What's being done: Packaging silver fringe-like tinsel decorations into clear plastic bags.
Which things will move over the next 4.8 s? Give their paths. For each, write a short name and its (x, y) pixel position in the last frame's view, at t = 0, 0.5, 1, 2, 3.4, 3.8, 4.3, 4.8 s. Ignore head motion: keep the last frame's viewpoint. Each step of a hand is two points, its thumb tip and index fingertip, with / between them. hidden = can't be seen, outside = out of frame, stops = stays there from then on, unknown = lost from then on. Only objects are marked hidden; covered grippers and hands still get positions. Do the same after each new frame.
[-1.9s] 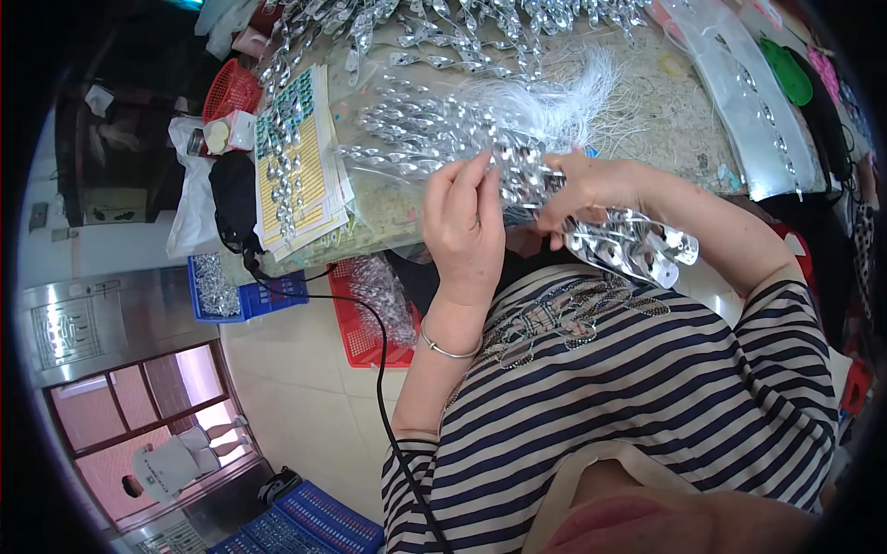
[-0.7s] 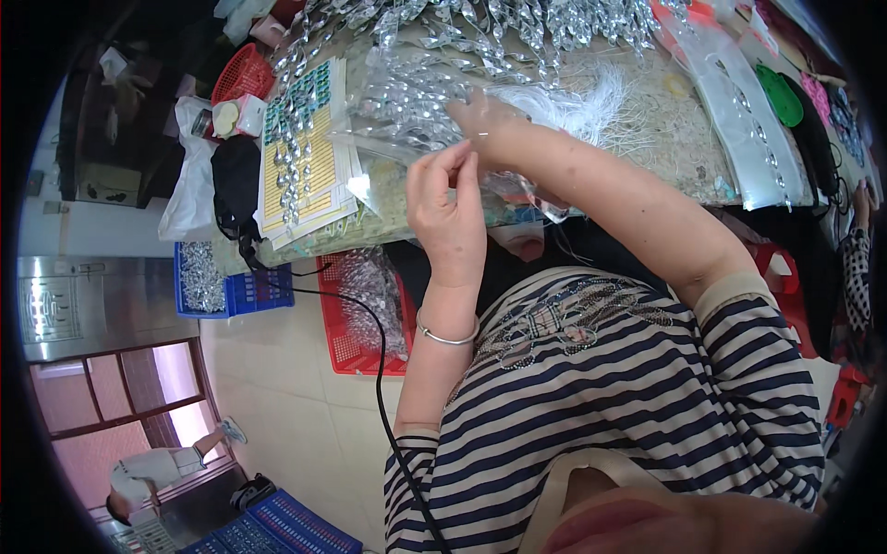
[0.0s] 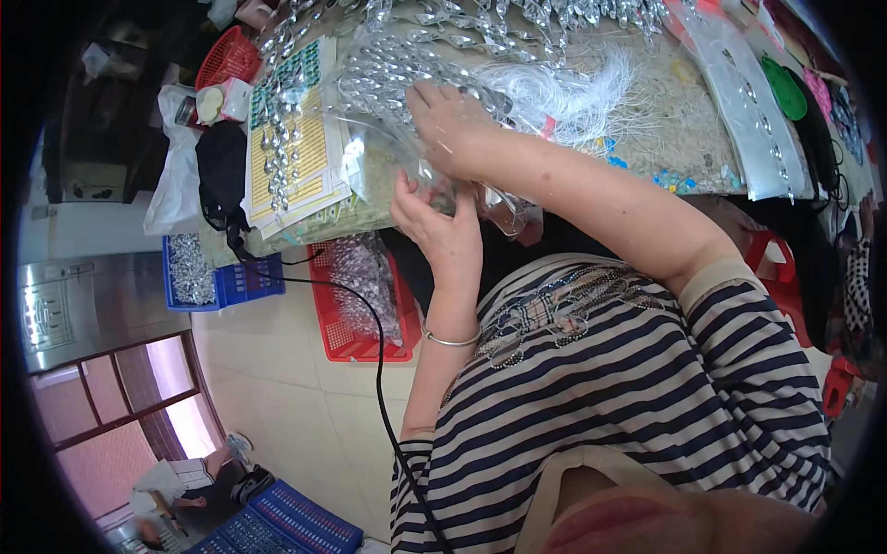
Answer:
clear plastic bag with red seal strip: (423, 125) (434, 124) (431, 127) (325, 18) (439, 131) stops
bundle of silver twisted tinsel strips: (423, 97) (441, 117) (434, 126) outside (438, 115) (431, 106) (441, 107) (438, 109)
single silver twisted tinsel strip: hidden hidden hidden hidden (464, 167) (462, 168) (499, 153) (465, 168)
left hand: (462, 182)/(401, 169) (463, 192)/(462, 198) (438, 191)/(451, 219) (180, 57)/(221, 68) (469, 216)/(436, 196) (464, 203)/(459, 197) stops
right hand: (429, 147)/(421, 103) (550, 119)/(537, 75) (511, 93)/(519, 91) outside (552, 232)/(549, 211) (513, 234)/(517, 246) (597, 219)/(589, 232) (523, 219)/(534, 218)

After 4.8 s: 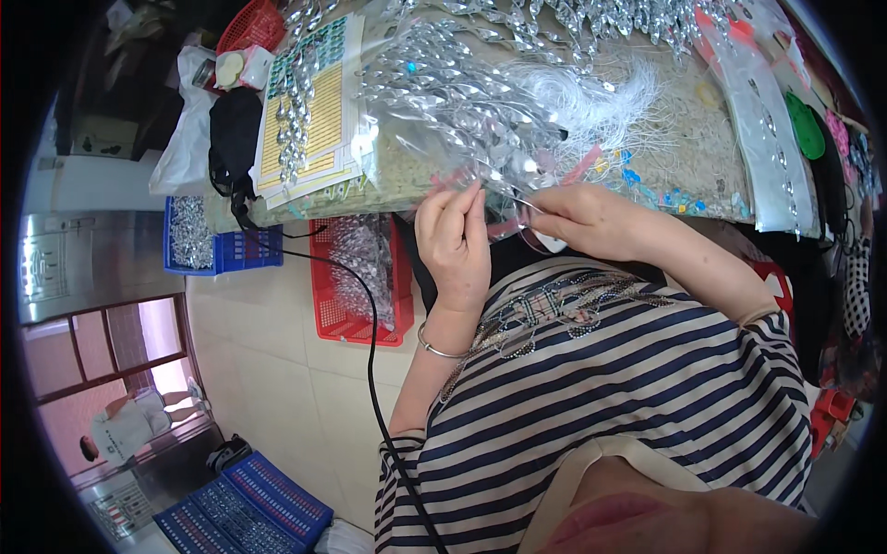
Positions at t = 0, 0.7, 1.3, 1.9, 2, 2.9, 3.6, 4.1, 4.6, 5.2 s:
bundle of silver twisted tinsel strips: (462, 100) (462, 101) (472, 104) (466, 104) (466, 101) (460, 89) (448, 96) (447, 97) (449, 106) (439, 106)
single silver twisted tinsel strip: (481, 162) (482, 165) (600, 200) (586, 232) (553, 201) (420, 143) (412, 133) (411, 136) hidden hidden
right hand: (534, 220)/(543, 221) (549, 227)/(557, 226) (718, 287)/(713, 288) (721, 295)/(713, 299) (682, 271)/(672, 275) (471, 196)/(442, 158) (496, 181)/(471, 146) (495, 216)/(470, 181) (544, 169)/(534, 131) (505, 188)/(493, 170)

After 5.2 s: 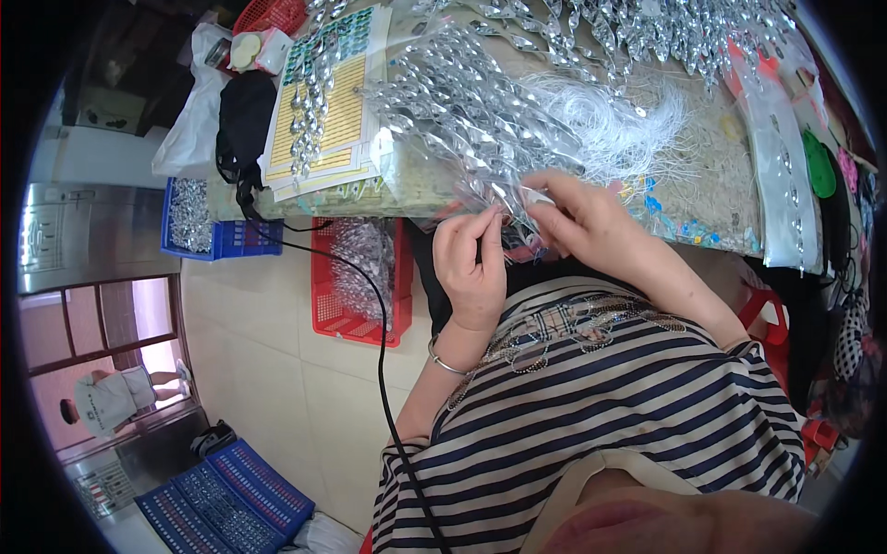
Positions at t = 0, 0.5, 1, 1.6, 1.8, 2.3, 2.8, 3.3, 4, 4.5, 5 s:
right hand: (534, 208)/(521, 187) (537, 210)/(514, 179) (519, 164)/(515, 149) (564, 183)/(564, 168) (556, 180)/(552, 155) (536, 154)/(518, 123) (500, 182)/(491, 154) (492, 184)/(476, 143) (508, 186)/(486, 144) (527, 161)/(511, 139) (553, 249)/(553, 230)

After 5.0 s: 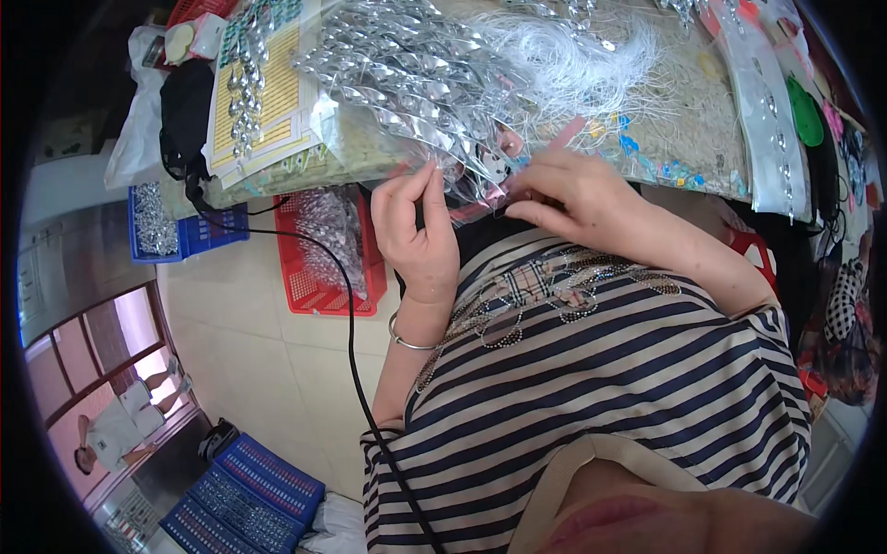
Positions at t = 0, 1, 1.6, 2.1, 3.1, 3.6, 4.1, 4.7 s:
clear plastic bag with red seal strip: (413, 90) (417, 85) (417, 84) (414, 74) (404, 66) (400, 66) (401, 64) (393, 70)
bundle of silver twisted tinsel strips: (412, 76) (417, 69) (410, 70) (406, 59) (397, 51) (393, 53) (396, 51) (387, 59)
left hand: (439, 177)/(433, 165) (432, 189)/(426, 178) (431, 196)/(416, 178) (471, 132)/(442, 87) (460, 136)/(447, 100) (458, 137)/(443, 102) (459, 138)/(445, 103) (445, 124)/(431, 95)
right hand: (520, 201)/(518, 180) (518, 201)/(522, 193) (562, 128)/(565, 83) (537, 95)/(525, 72) (469, 112)/(462, 71) (468, 125)/(459, 89) (474, 125)/(475, 102) (567, 197)/(560, 193)

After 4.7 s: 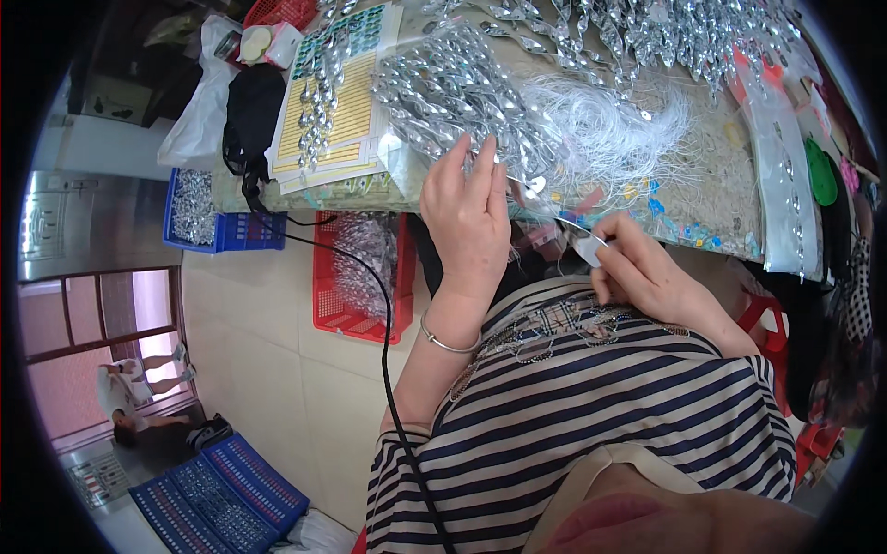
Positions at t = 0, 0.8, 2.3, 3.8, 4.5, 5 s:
single silver twisted tinsel strip: (516, 184) (436, 143) hidden hidden hidden hidden
left hand: (502, 172)/(494, 145) (501, 191)/(494, 159) (505, 193)/(504, 163) (496, 191)/(490, 158) stops
right hand: (599, 247)/(593, 244) (483, 213)/(486, 202) (540, 154)/(540, 134) (504, 160)/(499, 128) (504, 173)/(493, 141) (500, 176)/(505, 154)

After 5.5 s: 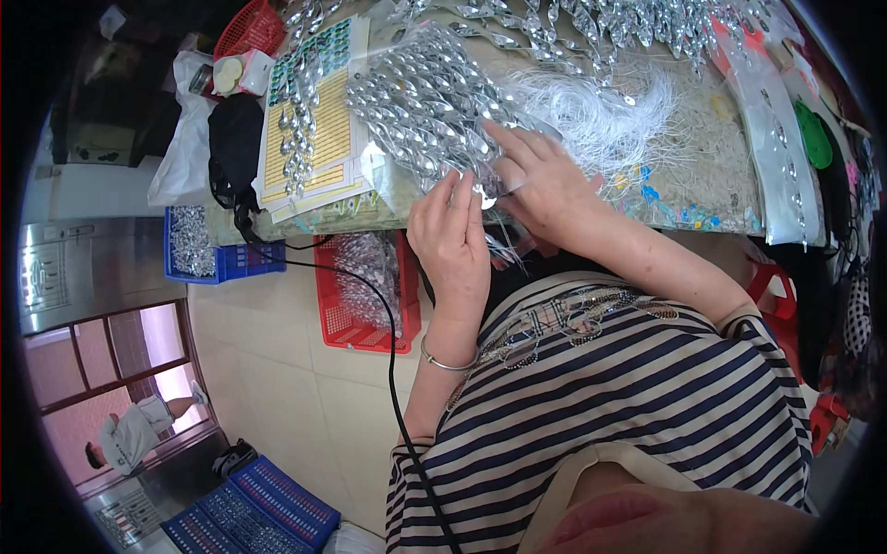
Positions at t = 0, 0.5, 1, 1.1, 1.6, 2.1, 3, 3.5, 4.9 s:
clear plastic bag with red seal strip: (446, 122) (444, 124) (444, 120) (445, 120) (442, 122) (445, 140) (455, 139) (457, 134) (467, 114)
bundle of silver twisted tinsel strips: (437, 109) (435, 111) (434, 108) (435, 108) (432, 109) (438, 124) (446, 127) (452, 121) (461, 101)
left hand: (478, 203)/(472, 175) (477, 203)/(469, 175) (480, 202)/(474, 175) (480, 202)/(474, 175) (478, 206)/(467, 179) (478, 243)/(409, 220) (462, 231)/(431, 202) (539, 230)/(516, 190) (521, 172)/(499, 140)
right hand: (507, 190)/(498, 159) (491, 182)/(483, 152) (499, 176)/(484, 150) (502, 183)/(485, 157) (488, 193)/(468, 151) (537, 220)/(517, 183) (548, 154)/(546, 137) (553, 172)/(555, 138) (548, 164)/(543, 139)

